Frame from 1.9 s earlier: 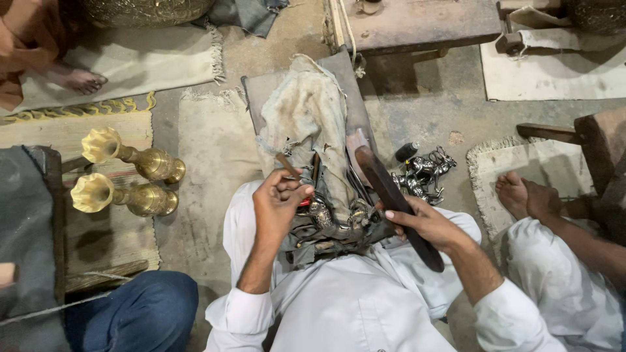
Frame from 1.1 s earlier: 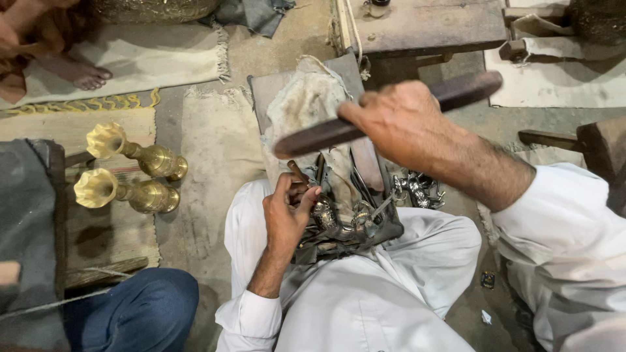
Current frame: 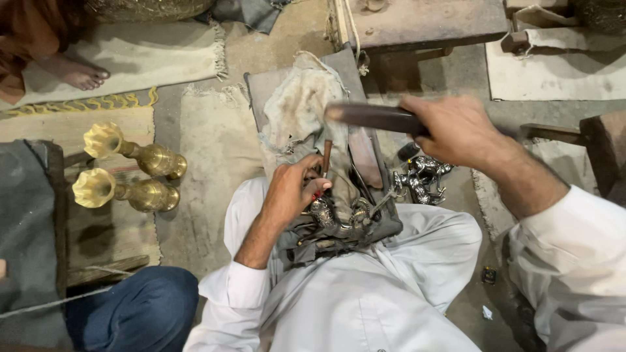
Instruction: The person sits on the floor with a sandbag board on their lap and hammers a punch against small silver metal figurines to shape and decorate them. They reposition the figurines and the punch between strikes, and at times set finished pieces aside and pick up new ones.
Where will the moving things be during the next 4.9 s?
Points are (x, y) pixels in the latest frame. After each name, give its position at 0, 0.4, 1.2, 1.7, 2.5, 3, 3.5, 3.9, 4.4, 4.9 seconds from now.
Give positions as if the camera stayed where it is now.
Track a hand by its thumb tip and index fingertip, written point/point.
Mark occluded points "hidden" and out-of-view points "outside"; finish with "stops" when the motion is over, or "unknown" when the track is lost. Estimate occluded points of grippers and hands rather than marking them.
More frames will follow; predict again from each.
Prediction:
dark wooden striking stick: (423, 123) (429, 145) (402, 137) (386, 117) (436, 138) (449, 169) (441, 162) (425, 163) (406, 148) (433, 160)
small metal punch: (326, 159) (330, 162) (313, 173) (302, 182) (333, 169) (349, 183) (328, 180) hidden hidden hidden
left hand: (329, 183)/(324, 163) (330, 187)/(327, 167) (320, 190)/(313, 175) (318, 191)/(305, 184) (335, 190)/(329, 173) (338, 199)/(344, 183) (328, 197)/(327, 179) (315, 198)/(319, 187) (315, 195)/(305, 187) (326, 199)/(328, 184)
right hand: (424, 144)/(404, 116) (425, 160)/(414, 133) (403, 148)/(388, 121) (384, 126)/(367, 103) (433, 154)/(419, 124) (440, 193)/(436, 162) (422, 174)/(439, 153) (408, 166)/(389, 143) (379, 156)/(360, 136) (414, 165)/(400, 142)

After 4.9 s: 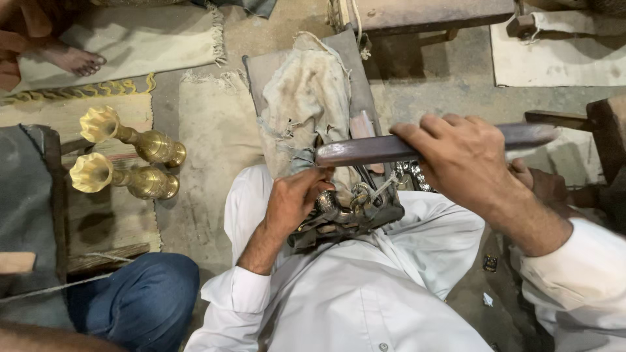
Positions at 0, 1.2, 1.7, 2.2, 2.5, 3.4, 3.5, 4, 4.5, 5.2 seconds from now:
dark wooden striking stick: (435, 145) (427, 193) (429, 167) (385, 130) (344, 140) (357, 129) (341, 137) (335, 128) (365, 114) (440, 130)
small metal punch: hidden (356, 185) (331, 187) (304, 190) (290, 191) hidden hidden hidden hidden hidden
left hand: (326, 185)/(328, 170) (328, 187)/(352, 178) (315, 190)/(320, 176) (313, 186)/(304, 185) (313, 187)/(302, 188) (312, 189)/(301, 185) (312, 190)/(299, 185) (313, 190)/(302, 188) (311, 187)/(300, 184) (315, 185)/(321, 173)
right hand: (416, 150)/(401, 127) (435, 199)/(433, 179) (423, 170)/(420, 150) (343, 147)/(330, 130) (316, 153)/(297, 134) (322, 156)/(310, 138) (315, 154)/(300, 139) (287, 159)/(275, 145) (325, 149)/(312, 136) (413, 136)/(401, 117)

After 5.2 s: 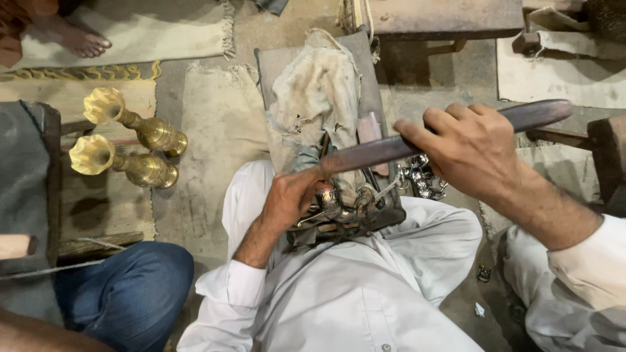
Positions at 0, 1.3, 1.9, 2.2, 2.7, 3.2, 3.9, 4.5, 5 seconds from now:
dark wooden striking stick: (446, 137) (402, 124) (445, 138) (404, 134) (337, 108) (353, 105) (379, 99) (443, 187) (387, 257)
small metal punch: hidden hidden hidden (310, 173) (292, 180) (291, 169) (294, 170) (248, 187) (239, 178)
left hand: (317, 184)/(323, 173) (311, 178)/(303, 178) (307, 188)/(326, 176) (309, 181)/(313, 172) (310, 182)/(302, 179) (310, 178)/(302, 172) (311, 180)/(301, 173) (256, 189)/(262, 186) (303, 153)/(292, 144)
right hand: (419, 141)/(409, 121) (378, 135)/(357, 118) (423, 139)/(408, 123) (399, 138)/(386, 119) (352, 124)/(327, 94) (335, 121)/(317, 105) (350, 118)/(332, 103) (419, 187)/(424, 179) (387, 210)/(389, 195)

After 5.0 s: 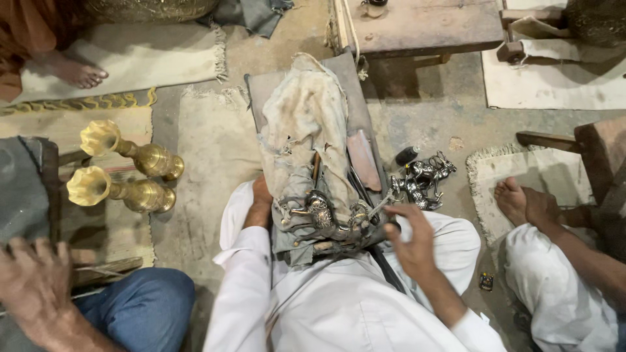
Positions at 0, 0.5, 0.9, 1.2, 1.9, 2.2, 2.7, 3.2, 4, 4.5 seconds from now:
small metal punch: (237, 198) (228, 189) (221, 181) (265, 228) (287, 182) (264, 180) (264, 230) (288, 231) (324, 233) (345, 254)
silver deer figurine: (324, 215) (323, 215) (323, 215) (321, 215) (329, 184) (328, 187) (332, 170) (327, 173) (339, 169) (336, 173)
grey cord strap: (379, 206) (284, 212) (263, 198) (282, 214) (314, 203) (302, 168) (306, 218) (341, 208) (343, 215) (342, 232)
stained off-white rag: (305, 125) (305, 125) (305, 125) (305, 125) (305, 125) (305, 125) (305, 125) (305, 125) (301, 150) (301, 151)
left hand: (299, 169)/(288, 161) (285, 157)/(276, 151) (235, 172)/(223, 159) (283, 222)/(271, 206) (300, 179)/(291, 183) (282, 172)/(281, 187) (274, 238)/(273, 229) (321, 232)/(319, 214) (332, 236)/(306, 217) (331, 258)/(332, 248)
right hand: (384, 223)/(385, 208) (359, 218)/(355, 220) (357, 214)/(351, 216) (352, 220)/(353, 224) (364, 182)/(355, 191) (356, 190)/(352, 197) (359, 182)/(354, 186) (354, 188)/(352, 191) (365, 189)/(361, 192) (362, 191)/(355, 199)

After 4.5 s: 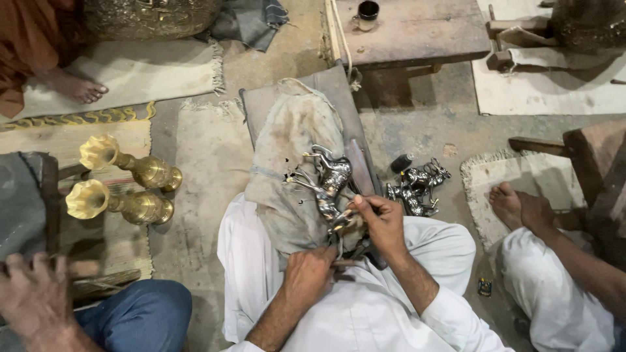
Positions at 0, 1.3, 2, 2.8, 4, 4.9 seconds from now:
small metal punch: (342, 262) (340, 237) (348, 257) (287, 189) (187, 199) (279, 202)
silver deer figurine: (332, 182) (332, 181) (324, 193) stops
grey cord strap: (338, 240) (353, 220) (373, 242) (324, 189) (285, 197) (325, 195)
left hand: (329, 266)/(330, 256) (338, 242)/(335, 220) (356, 266)/(347, 239) (298, 197)/(292, 188) (207, 183)/(206, 185) (285, 206)/(284, 197)
right hand: (358, 199)/(352, 207) (349, 198)/(341, 184) (407, 210)/(398, 200) (368, 200)/(361, 195) (368, 197)/(369, 198) (369, 200)/(362, 195)

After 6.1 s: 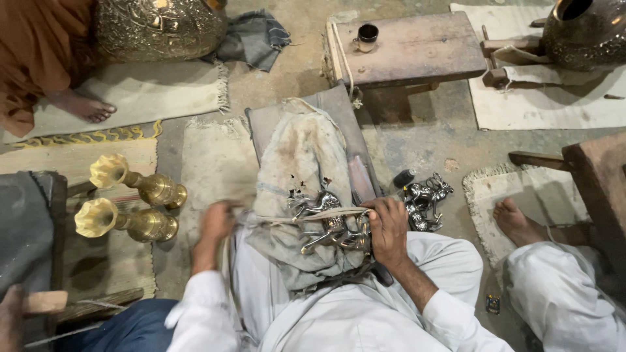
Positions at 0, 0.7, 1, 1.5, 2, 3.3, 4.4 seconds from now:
dark wooden striking stick: (382, 276) hidden hidden hidden hidden hidden (439, 240)
small metal punch: hidden hidden hidden hidden hidden (235, 217) (304, 226)
grey cord strap: (313, 215) (325, 213) (324, 213) (323, 213) (322, 210) (339, 211) (339, 211)
left hand: (238, 218)/(247, 196) (301, 198)/(309, 181) (302, 198)/(308, 183) (303, 206)/(307, 193) (307, 195)/(309, 184) (253, 224)/(250, 219) (322, 226)/(309, 219)
right hand: (371, 212)/(364, 205) (376, 211)/(369, 201) (377, 210)/(370, 202) (377, 210)/(371, 203) (376, 208)/(370, 201) (406, 186)/(398, 182) (432, 241)/(424, 234)

